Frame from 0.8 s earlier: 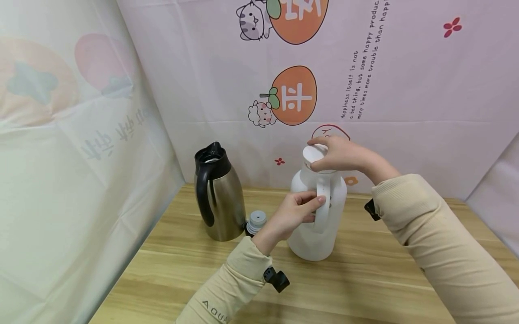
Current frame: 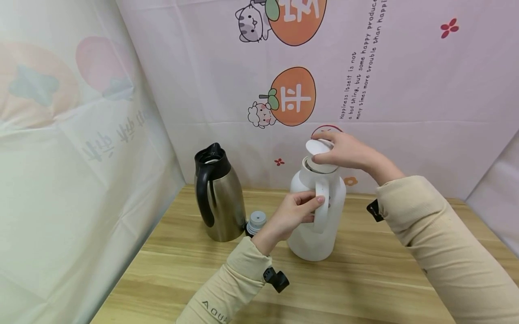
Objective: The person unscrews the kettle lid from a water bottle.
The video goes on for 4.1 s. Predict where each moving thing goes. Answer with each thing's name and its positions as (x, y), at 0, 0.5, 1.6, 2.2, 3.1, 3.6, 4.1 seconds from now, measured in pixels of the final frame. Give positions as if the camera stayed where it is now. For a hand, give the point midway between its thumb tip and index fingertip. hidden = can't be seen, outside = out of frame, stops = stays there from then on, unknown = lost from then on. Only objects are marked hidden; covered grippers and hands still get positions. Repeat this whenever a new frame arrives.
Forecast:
white kettle lid: (321, 154) (329, 153) (361, 153) (371, 173) (370, 194) (370, 205) hidden
right hand: (316, 149) (326, 140) (365, 141) (377, 158) unknown

